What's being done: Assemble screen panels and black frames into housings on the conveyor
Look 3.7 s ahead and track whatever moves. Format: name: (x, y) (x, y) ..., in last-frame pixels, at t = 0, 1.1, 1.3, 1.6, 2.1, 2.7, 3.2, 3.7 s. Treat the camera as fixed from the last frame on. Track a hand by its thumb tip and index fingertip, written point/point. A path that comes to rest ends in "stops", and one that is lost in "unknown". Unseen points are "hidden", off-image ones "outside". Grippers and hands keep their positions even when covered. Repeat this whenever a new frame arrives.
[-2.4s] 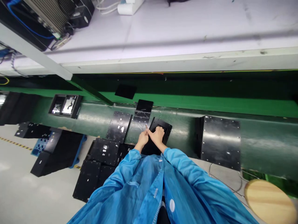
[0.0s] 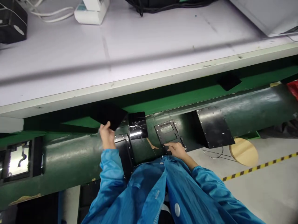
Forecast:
black slotted frame plate: (169, 135) (194, 148) (194, 148) (194, 148) (194, 148) (198, 148) (190, 139) (187, 135)
glossy black screen panel: (108, 114) (191, 139) (180, 138) (174, 138) (171, 137) stops
left hand: (110, 121)/(107, 124) (193, 148)/(188, 143) (170, 135)/(179, 135) (174, 141)/(170, 139) (166, 145)/(166, 150) (169, 152)/(164, 153) (166, 154)/(162, 153) (166, 153)/(161, 152)
right hand: (169, 147)/(164, 146) (189, 143)/(184, 145) (184, 138)/(182, 142) (180, 134)/(178, 137) (179, 137)/(179, 139) (180, 145)/(182, 142) (179, 150)/(181, 145) (178, 151)/(181, 147)

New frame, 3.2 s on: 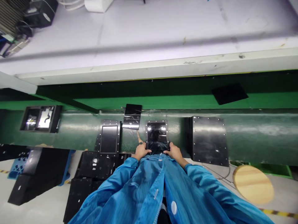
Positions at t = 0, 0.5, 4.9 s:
left hand: (150, 151)/(147, 149) (150, 150)/(146, 148) (103, 134)/(97, 133)
right hand: (165, 152)/(169, 148) (164, 152)/(169, 150) (150, 130)/(151, 130)

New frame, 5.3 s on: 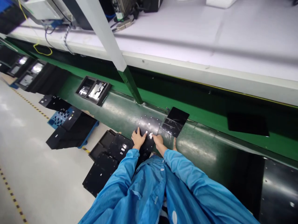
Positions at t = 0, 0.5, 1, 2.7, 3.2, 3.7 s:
glossy black screen panel: (175, 121) (175, 121) (175, 121) (182, 124) (215, 156) (238, 188)
black slotted frame plate: (147, 135) (148, 138) (147, 141) (210, 163) (243, 165) (243, 165)
black cover plate with studs: (148, 133) (145, 135) hidden (141, 130) stops
left hand: (146, 134)/(138, 128) (146, 136)/(148, 133) (142, 136)/(145, 138) (179, 128)/(174, 123) (199, 158)/(198, 159) (210, 170)/(199, 166)
right hand: (152, 134)/(155, 137) (147, 137)/(149, 133) (142, 133)/(148, 131) (223, 148)/(219, 152) (240, 148)/(216, 142) outside/(236, 195)

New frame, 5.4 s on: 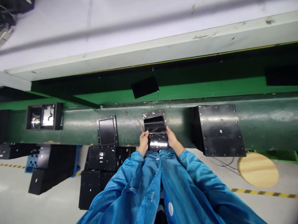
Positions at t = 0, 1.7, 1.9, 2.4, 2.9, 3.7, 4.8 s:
glossy black screen panel: (156, 131) (154, 129) (154, 131) (155, 129) (156, 130) (155, 127) (152, 125)
black slotted frame plate: (155, 126) (155, 126) (155, 126) (155, 126) (155, 126) (155, 128) (149, 126)
left hand: (149, 130)/(148, 135) (153, 135)/(150, 136) (152, 136)/(150, 136) (152, 134)/(150, 134) (152, 136)/(148, 134) (150, 143)/(147, 144) (124, 118)/(115, 117)

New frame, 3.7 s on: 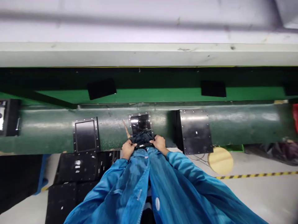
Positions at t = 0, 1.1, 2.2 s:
black cover plate with studs: (86, 136) (84, 132) (96, 127)
left hand: (136, 144)/(133, 146) (108, 119)/(98, 118) (94, 137)/(103, 135)
right hand: (152, 142)/(155, 141) (150, 115)/(153, 112) (98, 138)/(104, 130)

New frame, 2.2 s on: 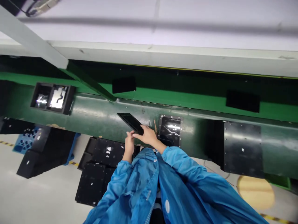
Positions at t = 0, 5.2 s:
left hand: (130, 132)/(136, 131) (123, 129)/(121, 123)

